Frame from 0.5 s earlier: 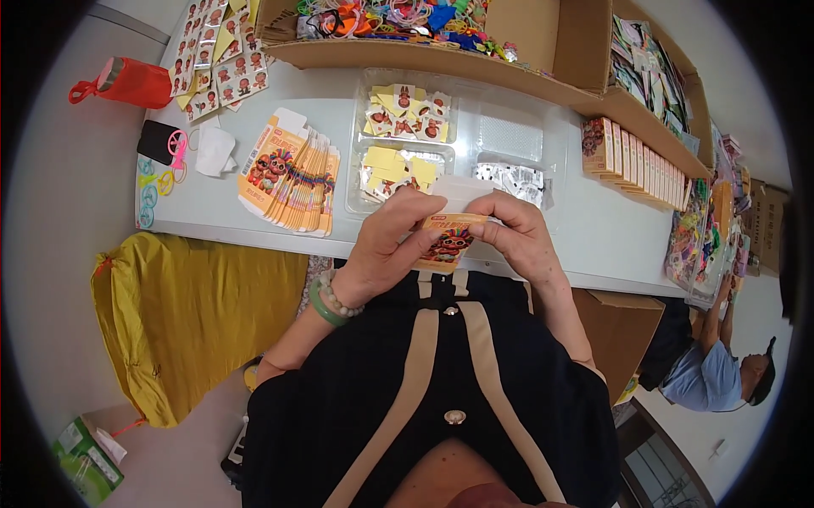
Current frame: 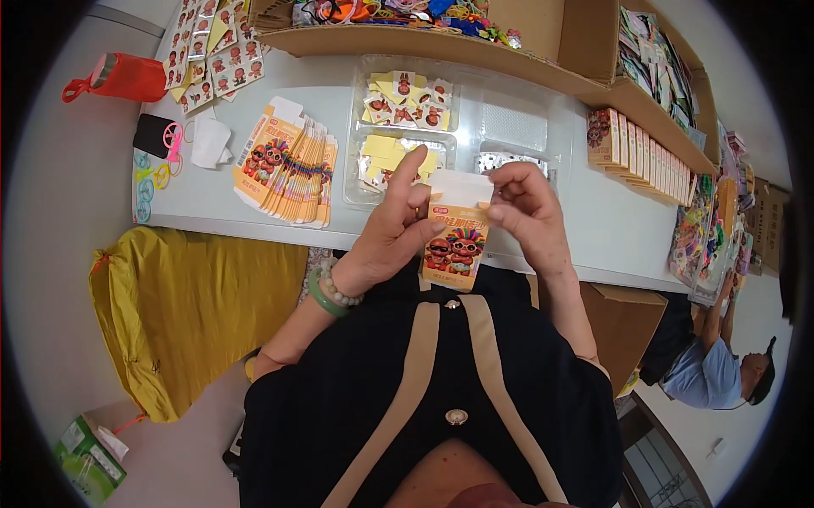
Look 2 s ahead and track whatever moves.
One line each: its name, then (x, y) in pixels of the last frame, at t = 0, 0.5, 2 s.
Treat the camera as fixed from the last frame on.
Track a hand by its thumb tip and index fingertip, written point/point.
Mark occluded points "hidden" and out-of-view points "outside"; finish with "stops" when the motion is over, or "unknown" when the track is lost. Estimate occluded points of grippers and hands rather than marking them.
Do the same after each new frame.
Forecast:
left hand: (440, 222)/(433, 163) (444, 237)/(457, 202) (441, 247)/(454, 218)
right hand: (487, 209)/(489, 164) (482, 229)/(477, 219) (489, 250)/(479, 230)

